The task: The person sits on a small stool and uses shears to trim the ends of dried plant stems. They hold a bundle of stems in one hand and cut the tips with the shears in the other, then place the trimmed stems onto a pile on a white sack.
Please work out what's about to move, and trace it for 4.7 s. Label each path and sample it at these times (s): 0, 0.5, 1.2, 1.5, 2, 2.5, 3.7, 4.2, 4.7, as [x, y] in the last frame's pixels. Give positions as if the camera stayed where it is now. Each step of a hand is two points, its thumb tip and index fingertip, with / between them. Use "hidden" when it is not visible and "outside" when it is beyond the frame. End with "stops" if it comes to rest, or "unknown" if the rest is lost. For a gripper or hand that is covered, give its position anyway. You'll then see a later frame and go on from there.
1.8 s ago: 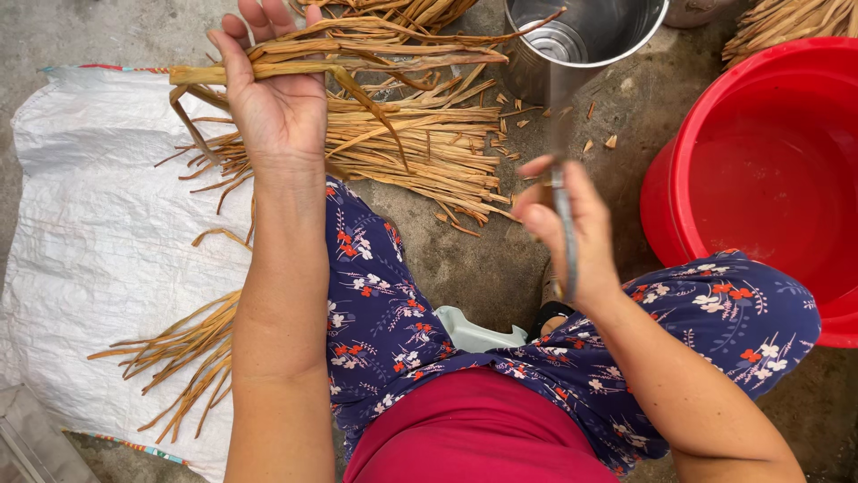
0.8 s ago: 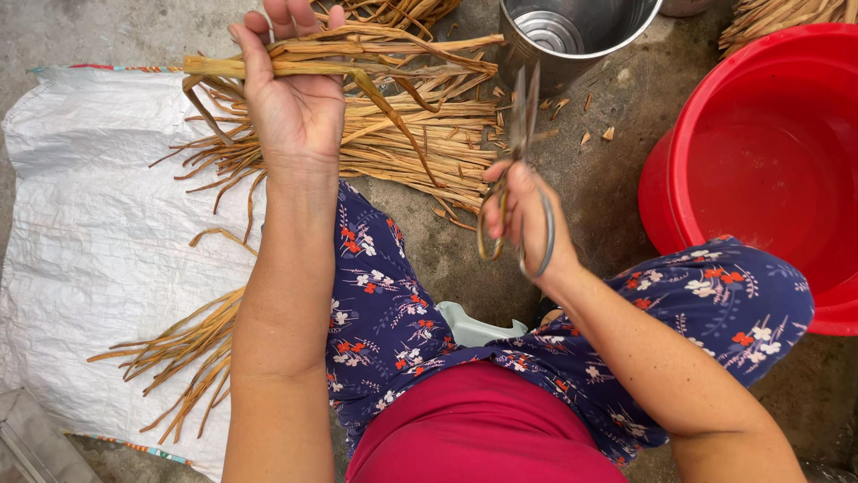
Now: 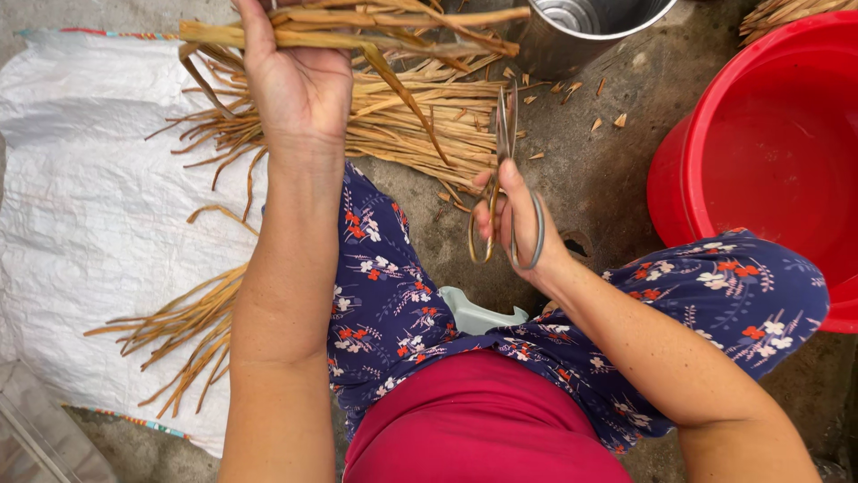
metal shears: [505, 177] [462, 202] [626, 81] [508, 122] [503, 243] [599, 221] [738, 154] [732, 186] [726, 214]
bundle of thin dried stems: [335, 30] [357, 46] [388, 70] [450, 84] [402, 69] [397, 38] hidden [63, 284] [241, 285]
right hand: [509, 167]/[475, 186] [472, 182]/[441, 213] [561, 95]/[590, 78] [476, 149]/[498, 116] [498, 245]/[495, 222] [564, 227]/[558, 181] [651, 125]/[677, 85] unknown

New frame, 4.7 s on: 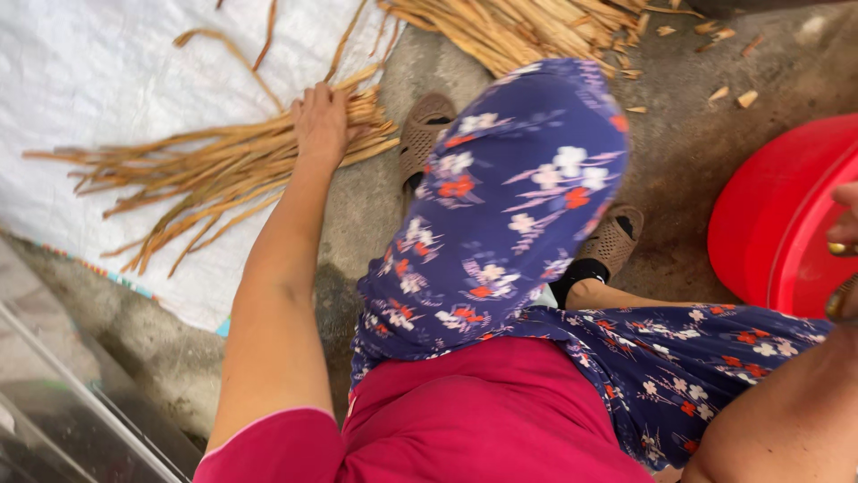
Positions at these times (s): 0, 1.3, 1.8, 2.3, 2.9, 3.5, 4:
metal shears: [845, 275] [831, 210] [816, 183] [821, 177] [775, 98] [792, 138] [680, 97]
bundle of thick dried stems: hidden hidden outside outside outside [790, 53] [707, 0]
left hand: [375, 126]/[348, 85] [483, 0]/outside [471, 7]/outside outside outside [776, 20]/outside outside
right hand: [814, 208]/outside [744, 222]/[799, 183] [735, 194]/[786, 152] [740, 192]/[792, 151] [792, 94]/[734, 54] [706, 123]/[784, 34] [633, 109]/[707, 35]

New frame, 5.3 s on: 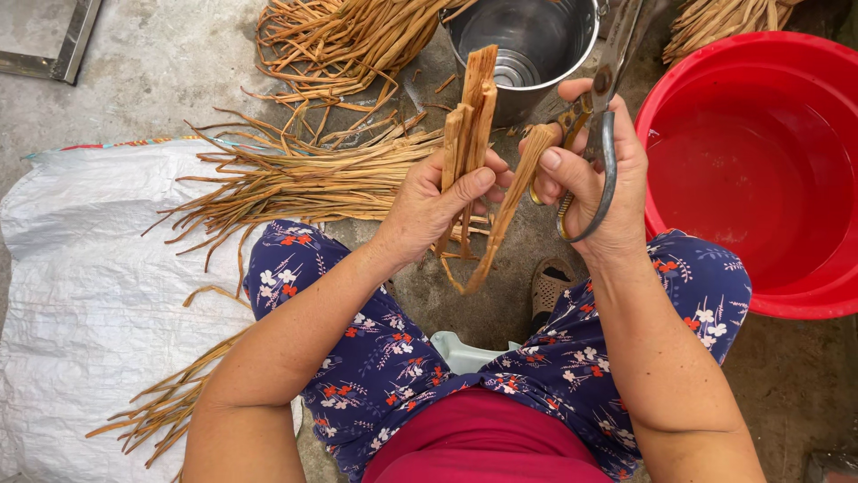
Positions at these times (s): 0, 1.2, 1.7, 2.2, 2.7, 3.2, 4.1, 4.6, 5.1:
metal shears: [598, 107] [498, 160] [535, 151] [584, 148] [596, 129] [594, 125] [504, 182] [497, 177] [539, 157]
bundle of thick dried stems: [466, 161] [443, 149] [441, 148] [477, 165] [472, 169] [473, 174] [439, 157] [434, 157] [442, 160]
left hand: [486, 178]/[500, 168] [468, 151]/[466, 137] [466, 153]/[467, 140] [496, 189]/[508, 166] [475, 171]/[492, 174] [504, 199]/[499, 181] [467, 155]/[468, 148] [467, 153]/[470, 144] [474, 158]/[479, 150]
right hand: [542, 153]/[569, 92] [466, 208]/[489, 155] [495, 185]/[513, 153] [513, 175]/[553, 137] [535, 173]/[556, 121] [537, 167]/[554, 118] [460, 220]/[498, 152] [461, 213]/[488, 165] [481, 193]/[504, 160]

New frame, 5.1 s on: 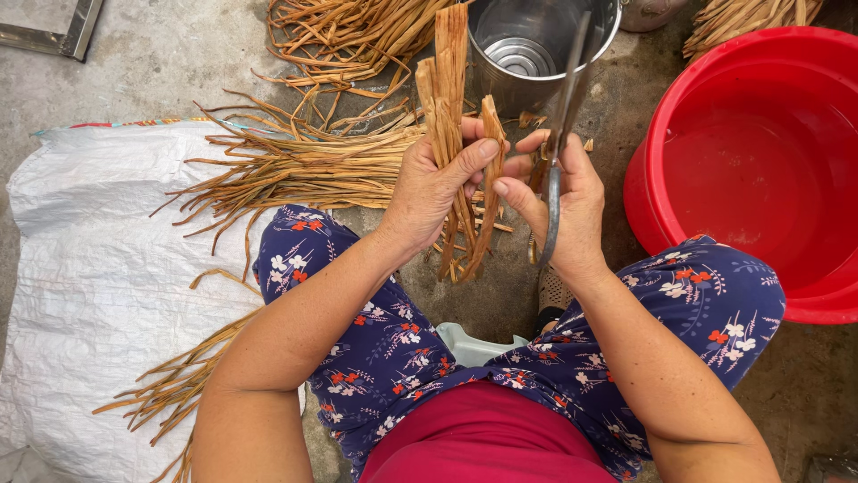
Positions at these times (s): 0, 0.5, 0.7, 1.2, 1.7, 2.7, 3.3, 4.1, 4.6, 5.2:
metal shears: [555, 148] [579, 157] [552, 151] [605, 121] [620, 116] [516, 169] [511, 161] [548, 151] [593, 140] [599, 120]
bundle of thick dried stems: [456, 148] [476, 155] [487, 159] [499, 165] [486, 166] [454, 149] [453, 147] [454, 151] [475, 152] [502, 167]
left hand: [488, 147]/[493, 139] [497, 151]/[506, 143] [507, 169]/[501, 153] [519, 180]/[520, 156] [493, 162]/[519, 154] [481, 140]/[484, 131] [480, 136]/[485, 129] [479, 139]/[490, 132] [503, 159]/[506, 136] [518, 182]/[517, 142]
right hand: [494, 183]/[519, 150] [510, 173]/[547, 138] [496, 176]/[530, 138] [538, 144]/[576, 110] [538, 160]/[574, 108] [470, 209]/[515, 145] [476, 197]/[494, 158] [490, 179]/[515, 148] [518, 157]/[553, 126] [527, 145]/[562, 106]

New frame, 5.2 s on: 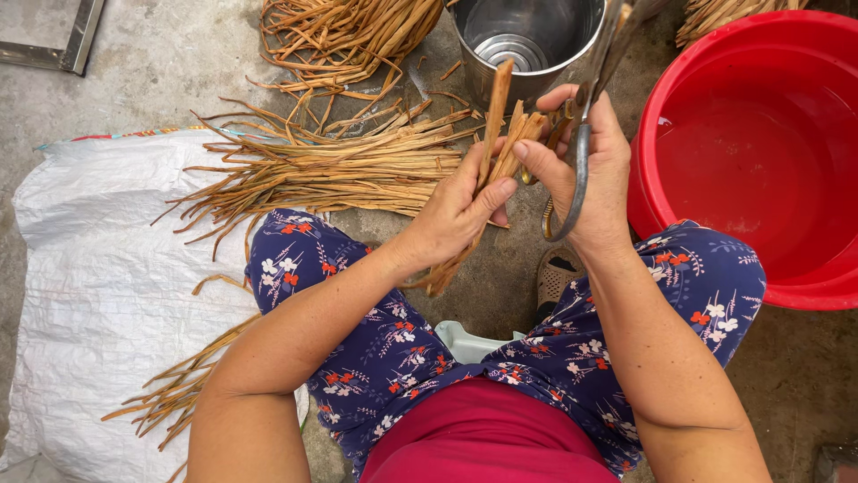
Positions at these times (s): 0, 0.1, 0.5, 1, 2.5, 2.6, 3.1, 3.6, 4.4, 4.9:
metal shears: [585, 114] [584, 115] [604, 98] [615, 101] [497, 157] [496, 157] [497, 155] [507, 141] [549, 130] [578, 144]
bundle of thick dried stems: [492, 164] [493, 162] [496, 169] [482, 174] [441, 161] [440, 160] [444, 162] [452, 163] [433, 144] [520, 160]
left hand: [508, 178]/[507, 139] [511, 182]/[505, 143] [518, 188]/[509, 141] [487, 152]/[503, 149] [459, 131]/[458, 123] [458, 130]/[455, 122] [462, 128]/[463, 120] [468, 133]/[472, 122] [461, 112]/[464, 114] [526, 241]/[530, 149]
right hand: [515, 141]/[548, 101] [520, 135]/[559, 99] [529, 133]/[562, 90] [537, 131]/[570, 87] [454, 206]/[497, 134] [452, 202]/[496, 135] [455, 194]/[491, 142] [472, 171]/[491, 143] [486, 182]/[510, 116] [513, 137]/[529, 98]

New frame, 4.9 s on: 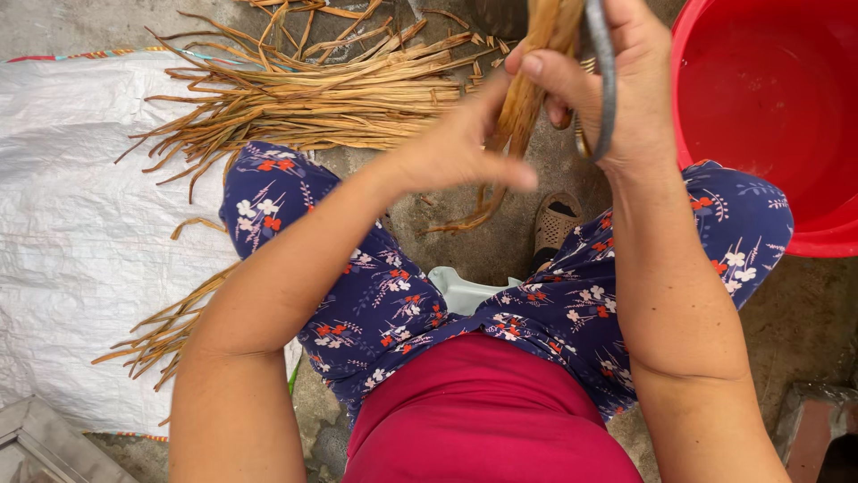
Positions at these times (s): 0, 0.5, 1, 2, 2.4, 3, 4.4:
metal shears: [599, 67] [629, 64] [552, 88] [469, 120] [468, 161] [466, 163] [449, 134]
bundle of thick dried stems: [530, 87] [453, 51] outside outside outside outside [309, 8]
left hand: [531, 182]/[540, 76] [422, 22]/[454, 32] outside outside outside outside outside
right hand: [524, 57]/[546, 8] outside [521, 99]/[519, 76] [478, 112]/[447, 128] [467, 163]/[443, 162] [473, 145]/[445, 168] [457, 121]/[431, 147]

